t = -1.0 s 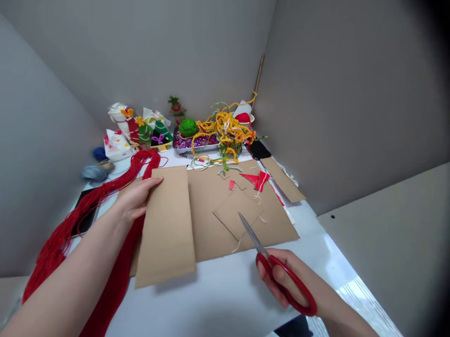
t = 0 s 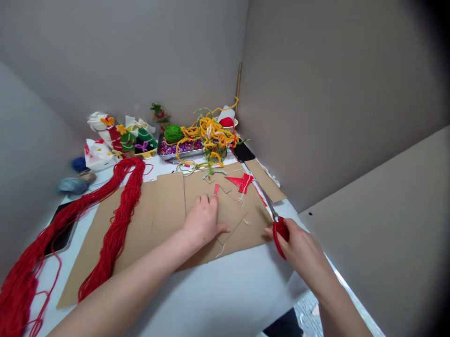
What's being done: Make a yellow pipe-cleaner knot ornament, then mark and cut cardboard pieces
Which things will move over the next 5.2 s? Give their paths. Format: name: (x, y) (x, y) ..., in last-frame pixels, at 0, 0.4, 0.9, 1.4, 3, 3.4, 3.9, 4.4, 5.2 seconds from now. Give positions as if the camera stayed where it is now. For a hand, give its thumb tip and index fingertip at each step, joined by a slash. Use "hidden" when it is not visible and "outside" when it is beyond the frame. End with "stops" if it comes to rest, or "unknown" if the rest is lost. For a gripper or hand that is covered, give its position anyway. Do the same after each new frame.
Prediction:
red-handled scissors: (274, 218) (272, 213) (266, 204) (260, 207) stops
wide cardboard rectangle: (169, 206) (169, 206) (169, 206) (169, 206) (169, 206) (169, 206) (169, 206) (169, 206) (159, 200)
small cardboard square: (228, 217) (212, 206) (175, 197) (183, 203) (182, 210) (187, 213) (194, 213) (195, 214) (200, 219)
left hand: (229, 228)/(217, 200) (210, 204)/(204, 189) (170, 201)/(169, 196) (170, 207)/(167, 201) (175, 219)/(173, 210) (176, 221)/(176, 212) (176, 218)/(178, 220) (176, 219)/(180, 221) (171, 225)/(166, 210)
right hand: (272, 229)/(281, 237) (274, 223)/(278, 230) (273, 215)/(279, 219) (191, 214)/(194, 214) (260, 271)/(256, 274) (201, 206)/(202, 211) (209, 202)/(214, 214) (209, 202)/(213, 213) (208, 205)/(220, 214)

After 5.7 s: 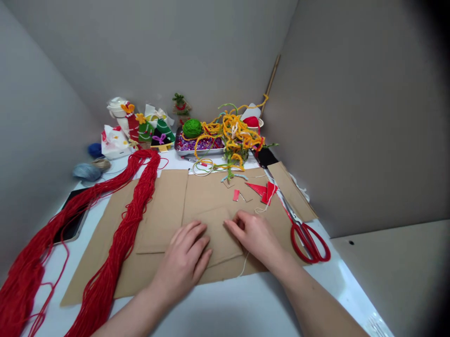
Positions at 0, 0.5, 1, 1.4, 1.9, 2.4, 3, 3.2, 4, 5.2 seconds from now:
red and silver pen: hidden hidden hidden hidden hidden hidden hidden hidden (335, 183) (313, 190)
right hand: (229, 221)/(237, 231) (256, 198)/(255, 195) (298, 190)/(299, 185) (302, 201)/(299, 198) (284, 185)/(279, 186) (276, 194)/(272, 194) (180, 166)/(183, 160) (176, 163)/(180, 157) (327, 174)/(312, 159) (296, 184)/(296, 180)

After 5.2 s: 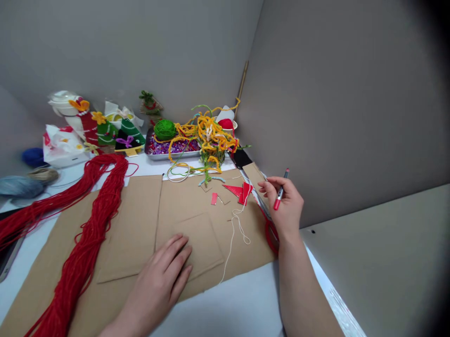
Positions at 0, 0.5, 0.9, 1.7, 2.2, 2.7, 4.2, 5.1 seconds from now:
red and silver pen: (281, 189) (275, 192) (251, 231) (206, 244) (240, 200) (239, 180) (217, 222) (279, 187)
long red triangle piece: (234, 190) (234, 190) (234, 190) (234, 190) (234, 190) (226, 186) (199, 221) (230, 181)
right hand: (267, 184)/(267, 181) (264, 187)/(261, 182) (232, 214)/(222, 210) (198, 238)/(194, 235) (225, 203)/(224, 202) (223, 193)/(223, 186) (206, 228)/(205, 226) (273, 194)/(271, 192)

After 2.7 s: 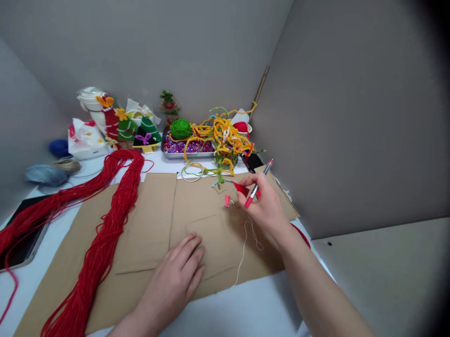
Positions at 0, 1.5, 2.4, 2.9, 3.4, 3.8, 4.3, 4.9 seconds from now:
narrow cardboard strip: (285, 201) (285, 201) (274, 187) (277, 191) (274, 189) (239, 221) (155, 282) (192, 259)
red and silver pen: (258, 184) (232, 225) (295, 194) (308, 190) (301, 192) (274, 244) (248, 255) (250, 222)
long red triangle piece: (243, 189) (212, 222) (243, 184) stops
left hand: (199, 267)/(205, 251) (197, 265)/(204, 248) (198, 265)/(203, 249) (198, 265)/(203, 249) (199, 264)/(204, 249) (184, 258)/(186, 236) (171, 243)/(172, 229) (201, 250)/(204, 235)
right hand: (240, 197)/(241, 190) (221, 230)/(220, 228) (289, 202)/(286, 199) (298, 201)/(294, 195) (294, 201)/(290, 197) (252, 235)/(267, 243) (226, 255)/(233, 260) (238, 210)/(227, 215)

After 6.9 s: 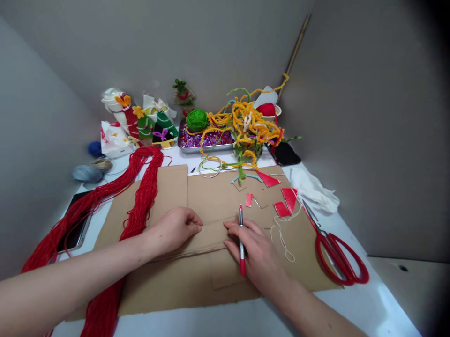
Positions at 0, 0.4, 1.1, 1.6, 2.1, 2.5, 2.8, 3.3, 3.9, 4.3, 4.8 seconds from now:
narrow cardboard strip: (201, 240) (202, 239) (207, 244) (211, 266) (211, 275) (209, 277) (209, 279) (208, 280) (209, 280) (209, 285) (210, 284)
red and silver pen: (241, 241) (243, 239) (247, 228) (263, 232) (275, 239) (284, 243) (284, 245) (286, 247) (287, 251) stops
left hand: (201, 227)/(201, 230) (199, 227)/(202, 228) (211, 231)/(203, 231) (210, 251)/(203, 252) (211, 263)/(214, 258) (210, 268)/(213, 262) (206, 268)/(210, 266) (203, 269)/(208, 270) (202, 271)/(206, 273) (199, 277)/(204, 281) (201, 277)/(205, 281)
right hand: (231, 241)/(226, 235) (232, 238)/(228, 233) (228, 249)/(236, 229) (242, 248)/(251, 232) (249, 260)/(262, 243) (251, 263)/(271, 250) (249, 262)/(268, 250) (252, 265)/(272, 252) (253, 269)/(273, 255) (254, 274)/(272, 257) (252, 274)/(272, 258)

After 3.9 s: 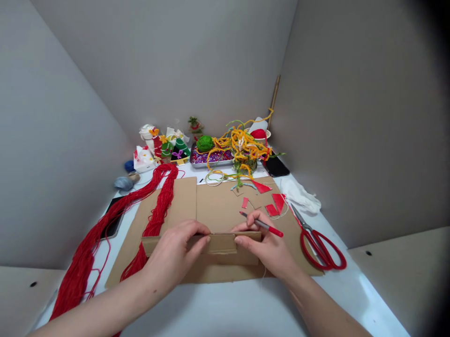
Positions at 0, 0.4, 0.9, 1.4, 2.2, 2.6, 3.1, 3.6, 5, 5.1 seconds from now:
narrow cardboard strip: (210, 243) (209, 245) (210, 244) (210, 244) (212, 243) (212, 243) (212, 244) (211, 243) (201, 237) (200, 237)
red and silver pen: (262, 225) (261, 225) (261, 225) (262, 224) (263, 224) (263, 224) (262, 224) (261, 225) (244, 228) (244, 228)
left hand: (205, 238)/(208, 241) (203, 240)/(207, 244) (204, 239)/(207, 244) (204, 238)/(207, 243) (207, 238)/(210, 244) (207, 237)/(210, 243) (207, 238)/(213, 241) (207, 235)/(212, 239) (211, 231)/(209, 231) (211, 231)/(209, 231)
right hand: (239, 237)/(253, 229) (239, 240)/(252, 230) (238, 240)/(252, 230) (239, 240)/(253, 230) (243, 237)/(255, 229) (243, 236)/(255, 227) (243, 237)/(255, 228) (241, 234)/(251, 228) (233, 226)/(236, 231) (233, 226)/(235, 231)

